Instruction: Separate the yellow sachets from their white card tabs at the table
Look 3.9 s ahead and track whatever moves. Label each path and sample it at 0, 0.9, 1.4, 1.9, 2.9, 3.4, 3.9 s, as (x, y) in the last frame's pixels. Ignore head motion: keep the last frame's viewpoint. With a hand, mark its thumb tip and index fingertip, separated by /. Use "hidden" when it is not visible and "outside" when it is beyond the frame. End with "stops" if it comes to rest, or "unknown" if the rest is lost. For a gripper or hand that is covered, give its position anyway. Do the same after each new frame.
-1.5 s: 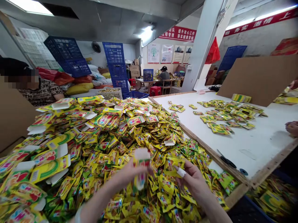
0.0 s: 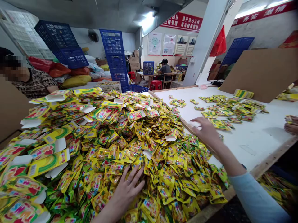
small yellow printed carton: (191, 128) (217, 135) stops
bunch of yellow sachets: hidden (149, 170) (157, 171) (176, 169) (173, 172) (157, 173) (132, 176)
left hand: (140, 185)/(144, 179) (125, 172)/(126, 177) (153, 163)/(153, 167) (149, 153)/(151, 150) (144, 147)/(144, 149) (122, 165)/(121, 150) unknown
right hand: (189, 128)/(187, 125) (158, 166)/(155, 167) (161, 175)/(156, 163) (177, 171)/(174, 167) (173, 175)/(170, 167) (145, 181)/(136, 174) (141, 180)/(137, 174)

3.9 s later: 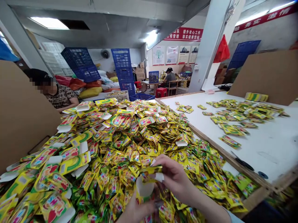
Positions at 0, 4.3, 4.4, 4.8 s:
right hand: (160, 176)/(156, 171) outside/(156, 213) outside/(155, 221) outside

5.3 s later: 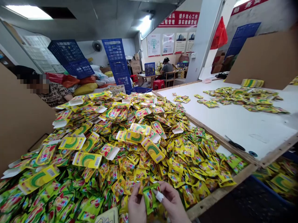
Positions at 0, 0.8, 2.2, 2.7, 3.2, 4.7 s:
small yellow printed carton: (153, 150) (153, 150) outside outside (207, 126) hidden
bunch of green and yellow sachets: (150, 198) (166, 177) (154, 210) hidden hidden hidden
left hand: (147, 190)/(144, 183) (145, 162)/(143, 155) outside/(161, 214) unknown
right hand: (157, 194)/(159, 198) (172, 179)/(165, 171) (171, 208)/(158, 216) outside (190, 166)/(183, 154) (157, 207)/(146, 202)

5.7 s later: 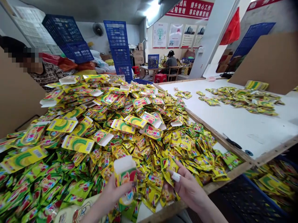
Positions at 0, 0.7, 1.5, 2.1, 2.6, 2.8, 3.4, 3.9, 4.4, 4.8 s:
small yellow printed carton: (126, 181) (140, 203) (130, 192) (151, 189) (144, 198) (145, 206) (146, 212) (206, 134) hidden hidden
bunch of yellow sachets: (170, 171) (152, 185) hidden hidden hidden hidden hidden hidden hidden hidden
left hand: (135, 182)/(136, 171) (151, 213)/(142, 175) (142, 196)/(140, 193) (160, 197)/(154, 174) (159, 208)/(155, 190) (161, 215)/(160, 190) outside/(163, 198) (142, 205)/(141, 189) (129, 206)/(128, 193) (126, 192)/(131, 179)
right hand: (173, 171)/(169, 158) (161, 184)/(152, 187) (164, 170)/(154, 168) (166, 173)/(156, 167) (158, 187)/(147, 189) (162, 202)/(148, 208) (166, 209)/(153, 221) (214, 145)/(210, 142) (145, 181)/(140, 175) (140, 194)/(145, 190)

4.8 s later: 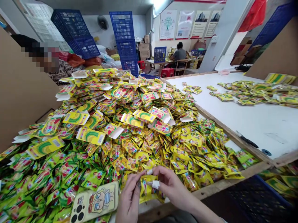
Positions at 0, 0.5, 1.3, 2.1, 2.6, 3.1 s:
small yellow printed carton: (114, 131) (112, 131) (152, 197) hidden hidden hidden
bunch of yellow sachets: (148, 188) (161, 176) (166, 168) hidden hidden hidden
left hand: (138, 182)/(142, 171) (118, 150)/(123, 136) (162, 204)/(164, 192) (168, 216)/(169, 201) (149, 214)/(154, 188) (107, 183)/(110, 174)
right hand: (152, 185)/(156, 182) (158, 178)/(158, 173) (165, 168)/(164, 161) (172, 215)/outside unknown

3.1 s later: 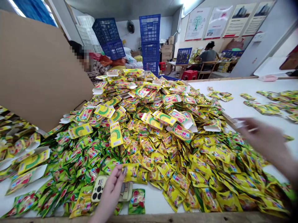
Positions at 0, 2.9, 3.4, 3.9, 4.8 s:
right hand: (218, 135)/(211, 133) (184, 196)/(168, 192) (182, 222)/outside (261, 145)/(258, 135) (165, 162)/(165, 162)

